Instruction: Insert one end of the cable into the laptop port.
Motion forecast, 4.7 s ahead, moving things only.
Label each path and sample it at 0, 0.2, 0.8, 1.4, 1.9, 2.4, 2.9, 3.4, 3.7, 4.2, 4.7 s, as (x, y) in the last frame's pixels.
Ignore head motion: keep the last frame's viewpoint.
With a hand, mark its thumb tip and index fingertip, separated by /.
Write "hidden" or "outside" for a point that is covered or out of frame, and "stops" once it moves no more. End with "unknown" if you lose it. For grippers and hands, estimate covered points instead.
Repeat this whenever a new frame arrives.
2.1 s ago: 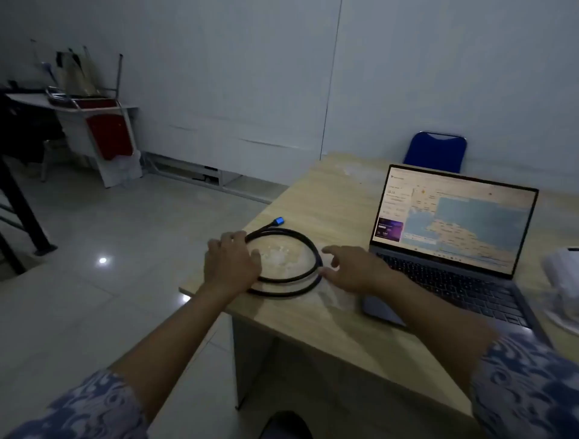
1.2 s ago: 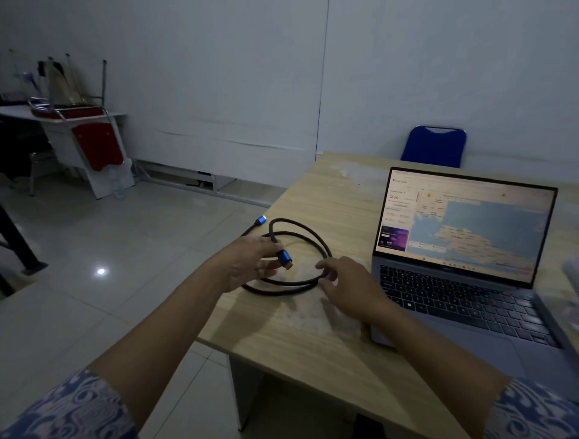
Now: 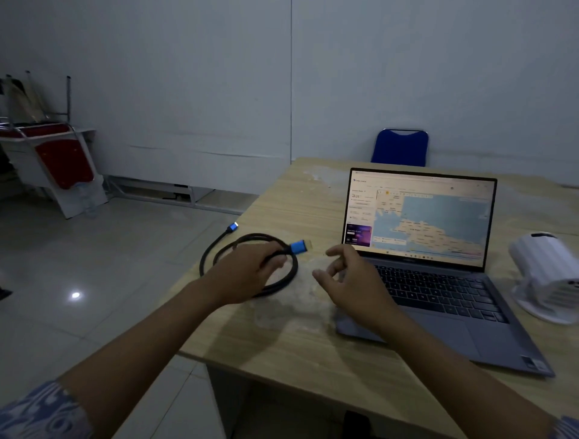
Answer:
black HDMI cable with blue plugs: (256, 260) (253, 262) (265, 249) (278, 238) (275, 239) (276, 240) (275, 241) (267, 237) stops
left hand: (284, 256)/(283, 264) (274, 248)/(273, 257) (278, 242)/(279, 248) (322, 246)/(323, 250) (323, 250)/(329, 252) (328, 259)/(331, 259) (326, 256)/(325, 253) (328, 260)/(332, 256) (329, 264)/(334, 259) (328, 265)/(334, 260) (329, 264)/(333, 264)
right hand: (315, 269)/(323, 255) (283, 314)/(277, 295) (277, 290)/(270, 278) (349, 306)/(356, 295) (335, 314)/(350, 300) (330, 313)/(345, 298) stops

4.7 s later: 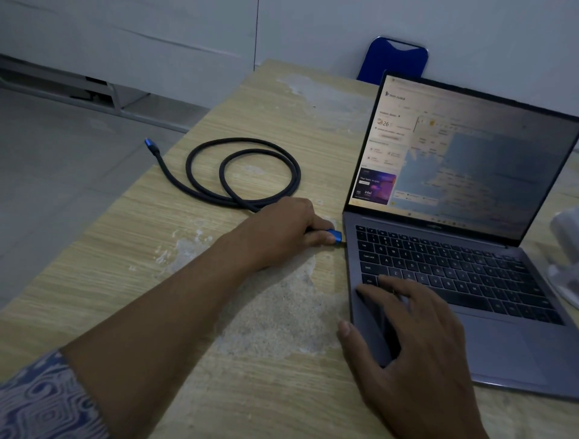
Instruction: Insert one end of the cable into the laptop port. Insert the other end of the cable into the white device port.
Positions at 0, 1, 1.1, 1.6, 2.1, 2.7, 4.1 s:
black HDMI cable with blue plugs: (235, 180) (234, 181) (233, 180) (237, 180) (240, 179) (239, 180) (262, 180)
left hand: (335, 232)/(337, 229) (337, 238)/(336, 234) (333, 240)/(336, 229) (335, 240)/(336, 230) (335, 241)/(338, 230) (336, 241)/(337, 229) (216, 173)/(210, 159)
right hand: (344, 328)/(360, 289) (340, 326)/(352, 282) (341, 327)/(353, 281) (342, 332)/(352, 282) (343, 332)/(352, 283) (343, 336)/(352, 282) (297, 161)/(297, 164)

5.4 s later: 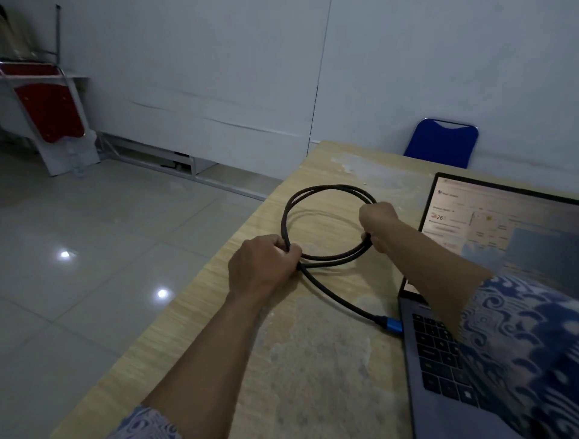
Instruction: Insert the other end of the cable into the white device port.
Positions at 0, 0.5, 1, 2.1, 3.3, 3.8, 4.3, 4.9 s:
black HDMI cable with blue plugs: (326, 241) (315, 249) (311, 240) (317, 174) (332, 144) (348, 138) (379, 125) (393, 73)
left hand: (298, 243)/(288, 251) (292, 248)/(282, 228) (292, 251)/(290, 253) (262, 231)/(267, 239) (344, 190)/(347, 199) (346, 135)/(352, 139) (358, 102)/(366, 99) (363, 77)/(377, 68)
right hand: (367, 215)/(370, 215) (348, 230)/(368, 226) (344, 229)/(348, 219) (387, 98)/(379, 104) (383, 80)/(379, 93) (380, 110)/(368, 117) (455, 128)/(439, 131) (453, 71)/(432, 99)

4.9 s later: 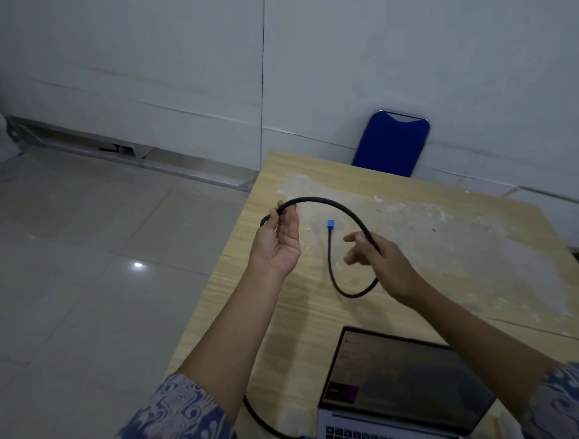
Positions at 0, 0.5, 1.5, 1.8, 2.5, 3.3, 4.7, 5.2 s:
black HDMI cable with blue plugs: (308, 213) (289, 185) (360, 262) (395, 277) (542, 360) outside outside outside
left hand: (279, 209)/(291, 204) (352, 256)/(351, 251) (295, 310)/(290, 331) (405, 334)/(391, 355) outside outside outside outside
right hand: (361, 232)/(345, 243) (347, 157)/(335, 165) (451, 258)/(443, 247) (473, 275)/(468, 276) outside outside outside outside

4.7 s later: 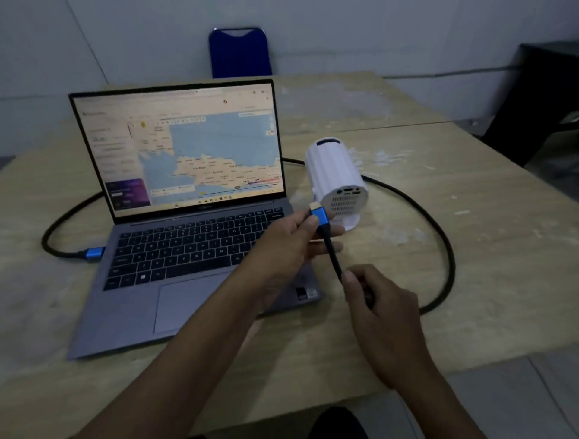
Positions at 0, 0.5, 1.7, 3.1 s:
left hand: (312, 219)/(331, 216) (332, 173)/(338, 186) (342, 160)/(316, 181) (339, 165)/(311, 176)
right hand: (349, 275)/(344, 288) (366, 232)/(352, 251) (362, 211)/(351, 228) (372, 235)/(367, 247)

